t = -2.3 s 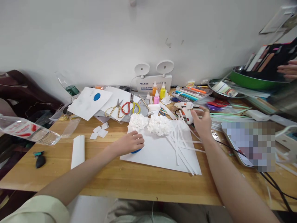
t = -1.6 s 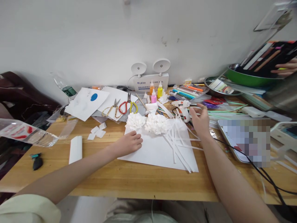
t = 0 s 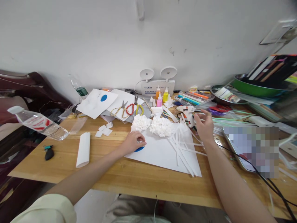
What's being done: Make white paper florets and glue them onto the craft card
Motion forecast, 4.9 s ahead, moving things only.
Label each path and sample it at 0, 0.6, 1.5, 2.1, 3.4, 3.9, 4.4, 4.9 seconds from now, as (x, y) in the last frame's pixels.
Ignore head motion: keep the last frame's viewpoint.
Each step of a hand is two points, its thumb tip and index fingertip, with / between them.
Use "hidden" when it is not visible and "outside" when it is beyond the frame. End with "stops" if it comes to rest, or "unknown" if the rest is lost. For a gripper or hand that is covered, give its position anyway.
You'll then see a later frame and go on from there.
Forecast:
white paper strip: hidden hidden hidden hidden (162, 135) (160, 141) (158, 142) (159, 137)
left hand: (147, 143)/(144, 142) (145, 145)/(144, 142) (146, 143)/(144, 142) (138, 129)/(138, 130) (162, 137)/(163, 143) (163, 137)/(165, 143) (163, 137)/(164, 143) (161, 137)/(164, 144)
right hand: (195, 115)/(200, 110) (197, 114)/(202, 109) (202, 116)/(199, 122) (179, 129)/(183, 130) (162, 132)/(162, 132) (163, 132)/(162, 133) (162, 135)/(161, 136) (164, 135)/(161, 135)

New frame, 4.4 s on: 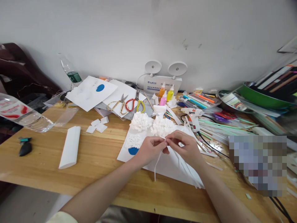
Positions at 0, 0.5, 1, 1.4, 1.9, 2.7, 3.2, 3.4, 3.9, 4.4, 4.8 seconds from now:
white paper strip: (163, 147) (163, 142) (164, 141) (164, 139) (163, 139) (165, 139) (165, 139) (165, 138) (165, 138) (165, 135) (165, 139)
left hand: (169, 142)/(170, 149) (167, 142)/(169, 151) (165, 141)/(169, 147) (164, 141)/(169, 145) (165, 141)/(170, 144) (164, 137)/(167, 142) (164, 138)/(166, 141) (164, 139)/(166, 140) (164, 139)/(168, 140) (164, 137)/(165, 136) (163, 137)/(164, 141)
right hand: (168, 141)/(166, 141) (170, 141)/(166, 139) (170, 141)/(164, 138) (169, 141)/(163, 137) (169, 140)/(163, 137) (167, 136)/(165, 138) (167, 136)/(165, 138) (167, 137)/(165, 138) (169, 139)/(166, 137) (168, 142)/(162, 134) (180, 131)/(175, 127)

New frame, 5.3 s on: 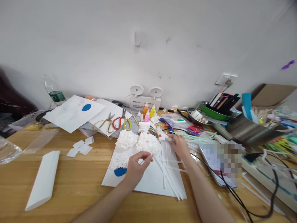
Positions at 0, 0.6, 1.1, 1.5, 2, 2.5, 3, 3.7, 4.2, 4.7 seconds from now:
white hot glue gun: (166, 138) (173, 128) stops
left hand: (150, 156)/(152, 161) (151, 157)/(153, 162) (150, 158)/(152, 158) (151, 158)/(154, 158) (150, 157)/(152, 158) (150, 156)/(152, 157) (149, 156)/(152, 155) (150, 156)/(153, 153) (147, 153)/(149, 151) (147, 154)/(149, 153)
right hand: (171, 140)/(168, 136) (175, 134)/(175, 130) (159, 151)/(156, 148) (155, 157)/(152, 156) (155, 153)/(155, 156) (153, 155)/(152, 157) (152, 154)/(152, 156) (154, 154)/(151, 152) (154, 151)/(154, 154) (152, 154)/(151, 156)

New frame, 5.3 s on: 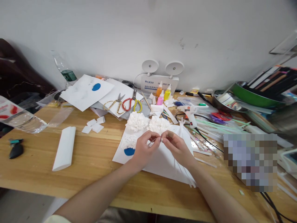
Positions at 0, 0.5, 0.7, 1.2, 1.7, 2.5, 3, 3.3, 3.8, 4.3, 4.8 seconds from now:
right hand: (164, 138)/(163, 141) (164, 137)/(164, 139) (164, 137)/(164, 138) (165, 138)/(164, 138) (164, 138)/(163, 135) (165, 137)/(164, 139) (164, 138)/(163, 139) (164, 138)/(164, 139) (166, 138)/(166, 135) (164, 138)/(163, 139) (164, 137)/(164, 139)

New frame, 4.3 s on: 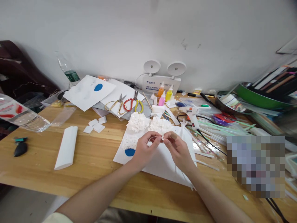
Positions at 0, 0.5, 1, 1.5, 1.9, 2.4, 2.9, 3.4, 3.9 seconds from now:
left hand: (160, 138)/(161, 137) (161, 139)/(164, 138) (163, 140)/(165, 138) (162, 138)/(162, 139) (160, 137)/(161, 139) (162, 138)/(164, 137) (163, 140)/(167, 137) (164, 140)/(168, 137) (161, 137)/(162, 136)

